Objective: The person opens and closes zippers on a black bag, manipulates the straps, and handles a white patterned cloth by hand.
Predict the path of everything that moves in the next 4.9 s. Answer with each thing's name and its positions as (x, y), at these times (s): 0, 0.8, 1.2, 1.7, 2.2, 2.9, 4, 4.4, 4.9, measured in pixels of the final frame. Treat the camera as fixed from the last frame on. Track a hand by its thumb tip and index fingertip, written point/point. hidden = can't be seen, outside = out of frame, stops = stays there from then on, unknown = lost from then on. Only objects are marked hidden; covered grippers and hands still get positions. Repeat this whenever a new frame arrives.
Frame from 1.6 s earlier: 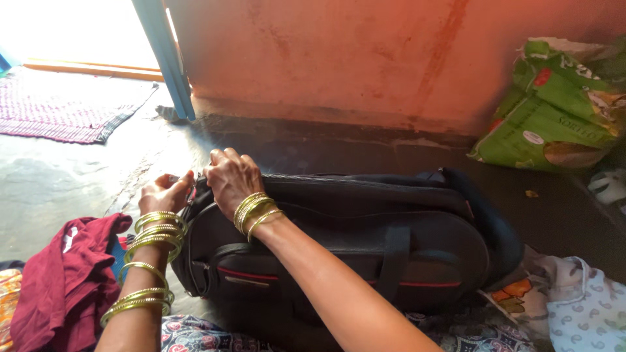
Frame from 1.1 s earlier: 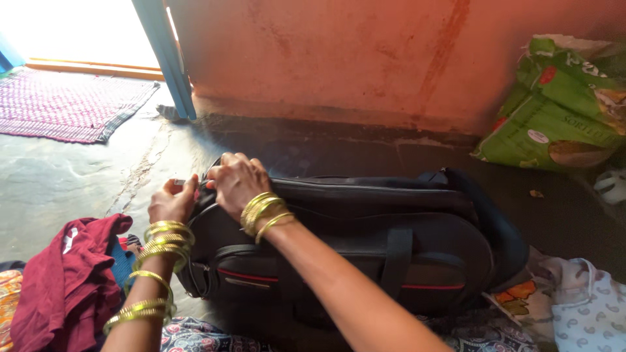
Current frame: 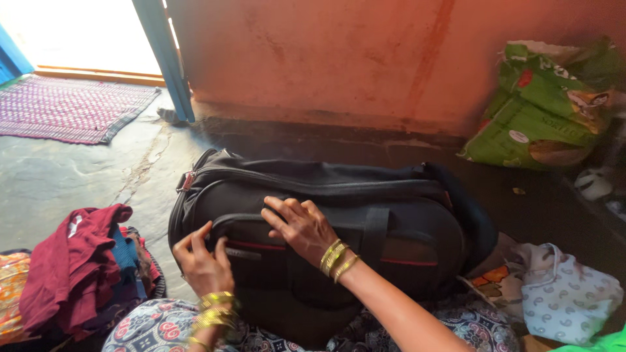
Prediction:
black duffel bag with red stripe: (328, 235) (324, 228) (327, 225) (327, 227) (328, 228) (333, 223) (332, 220) (332, 222) (327, 223)
left hand: (221, 239)/(208, 224) (196, 234)/(193, 234) (201, 225)/(195, 217) (199, 216)/(187, 215) (195, 229)/(182, 218) (212, 226)/(207, 217) (210, 213)/(205, 210) (211, 222)/(203, 215) (257, 197)/(263, 188)
right hand: (273, 235)/(266, 212) (289, 220)/(274, 211) (331, 152)/(328, 149) (205, 235)/(207, 213) (202, 230)/(206, 222) (212, 215)/(224, 207) (219, 201)/(231, 191) (260, 196)/(272, 194) (303, 206)/(309, 203)

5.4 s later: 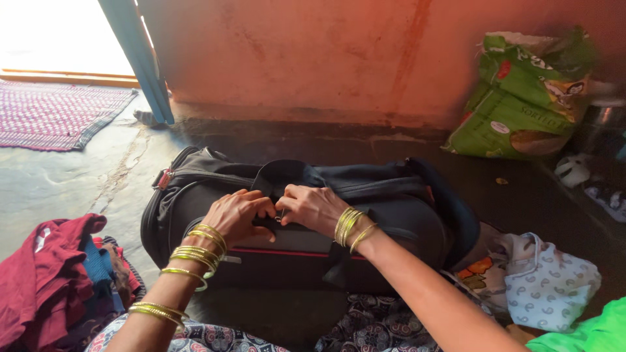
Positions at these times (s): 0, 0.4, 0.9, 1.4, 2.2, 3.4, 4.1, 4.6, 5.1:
black duffel bag with red stripe: (305, 225) (304, 222) (305, 223) (298, 215) (296, 215) stops
left hand: (272, 238)/(269, 215) (273, 228)/(267, 211) (275, 224)/(267, 209) (271, 205)/(264, 192) (334, 212)/(329, 197) (363, 202)/(372, 180) (352, 172)/(339, 158) (360, 208)/(352, 194) (328, 148)/(329, 162)
right hand: (283, 219)/(285, 206) (298, 211)/(292, 208) (329, 208)/(332, 209) (369, 181)/(361, 180) (367, 202)/(355, 194) (395, 202)/(385, 198) (388, 200)/(381, 198) (382, 201)/(386, 195) (381, 201)/(381, 198)

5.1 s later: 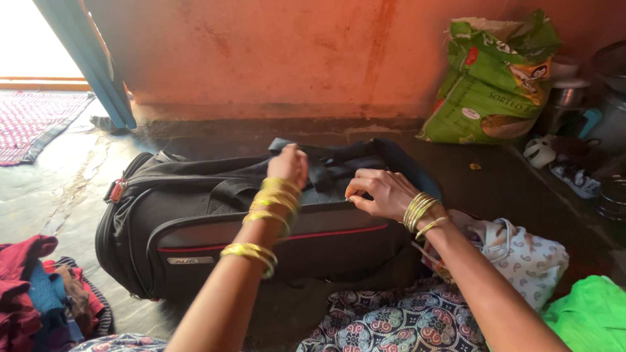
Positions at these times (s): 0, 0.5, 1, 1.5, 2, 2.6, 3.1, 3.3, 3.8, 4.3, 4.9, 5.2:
left hand: (298, 147)/(300, 161) (331, 202)/(328, 191) (334, 211)/(328, 200) (332, 215)/(327, 207) (299, 222)/(306, 225) (257, 223)/(276, 211) (264, 214)/(274, 183) (261, 246)/(281, 200) (252, 218)/(264, 208) (254, 217)/(266, 208) (246, 209)/(257, 213) (236, 201)/(258, 197)
right hand: (353, 200)/(354, 196) (354, 198)/(353, 196) (389, 204)/(375, 198) (415, 239)/(406, 230) (338, 227)/(340, 220) (330, 257)/(327, 246) (302, 304)/(310, 291) (302, 316)/(311, 306) (315, 334)/(298, 307) (309, 308)/(297, 296) (305, 296)/(294, 281) (296, 229)/(304, 213)

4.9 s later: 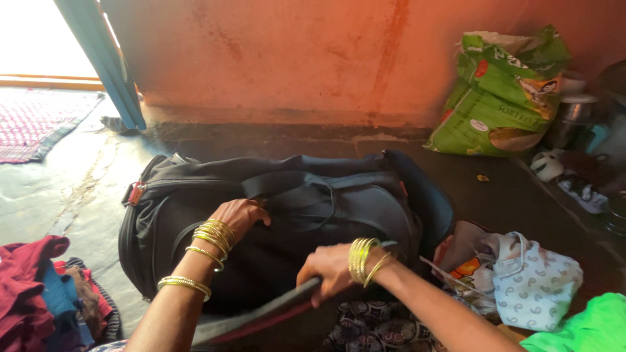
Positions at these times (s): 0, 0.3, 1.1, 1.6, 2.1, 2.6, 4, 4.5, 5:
black duffel bag with red stripe: (278, 231) (276, 228) (272, 231) (276, 233) (277, 234) (269, 235) (259, 221) stops
left hand: (255, 216)/(266, 220) (246, 208)/(268, 204) (323, 242)/(320, 196) (323, 236)/(329, 187) (328, 234)/(341, 199) (368, 231)/(366, 211) (392, 220)/(379, 197) (396, 214)/(383, 200) (401, 209)/(390, 205)
right hand: (317, 307)/(305, 290) (307, 238)/(314, 221) (348, 207)/(335, 197) (354, 174)/(345, 144) (365, 187)/(370, 180) (401, 231)/(394, 220) (406, 205)/(406, 206) (401, 185)/(401, 187) (395, 197)/(397, 191)

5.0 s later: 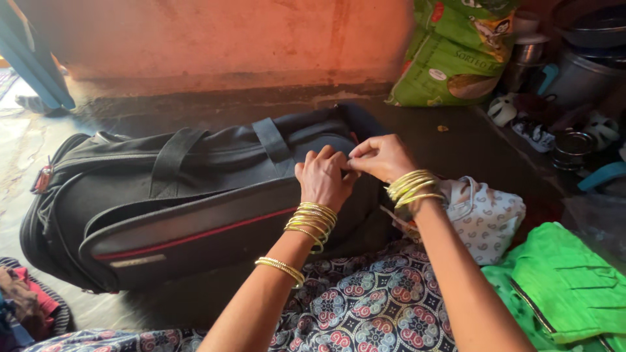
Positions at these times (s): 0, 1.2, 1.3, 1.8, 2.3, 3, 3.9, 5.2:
black duffel bag with red stripe: (207, 199) (200, 202) (204, 198) (221, 200) (219, 208) (230, 204) stops
left hand: (357, 175)/(346, 172) (296, 145)/(285, 141) (278, 149)/(268, 147) (209, 170)/(199, 175) (200, 178)/(190, 182) (144, 193)/(133, 200) (114, 210)/(110, 219) (105, 219)/(87, 228)
right hand: (352, 163)/(354, 157) (338, 168)/(348, 165) (341, 170)/(353, 168) (348, 175)/(357, 171) (244, 185)/(244, 169) (228, 200)/(230, 189) (142, 217)/(146, 206) (124, 222)/(121, 217)

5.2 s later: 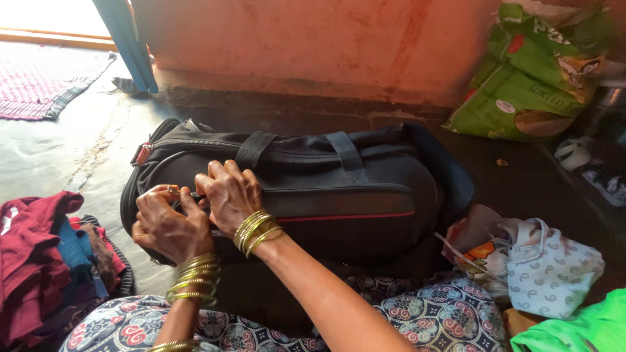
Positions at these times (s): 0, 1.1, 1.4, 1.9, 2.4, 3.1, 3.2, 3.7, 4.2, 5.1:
black duffel bag with red stripe: (291, 198) (291, 199) (292, 202) (291, 203) (288, 203) (296, 210) (296, 212) (300, 193) (310, 189) (303, 175)
left hand: (188, 191)/(174, 197) (159, 259)/(157, 268) (158, 256)/(156, 262) (156, 246)/(152, 246) (153, 164)/(149, 155) (231, 194)/(216, 177) (230, 203)/(216, 182) (216, 166)/(219, 136) (302, 113)/(287, 102) (333, 208)/(345, 168)
right hand: (206, 197)/(206, 191) (210, 200)/(212, 193) (209, 205)/(211, 199) (207, 214)/(207, 205) (319, 172)/(323, 166) (353, 167)/(362, 154) (349, 180)/(355, 169) (365, 126)/(369, 123) (365, 137)/(375, 136) (384, 118)/(382, 130)

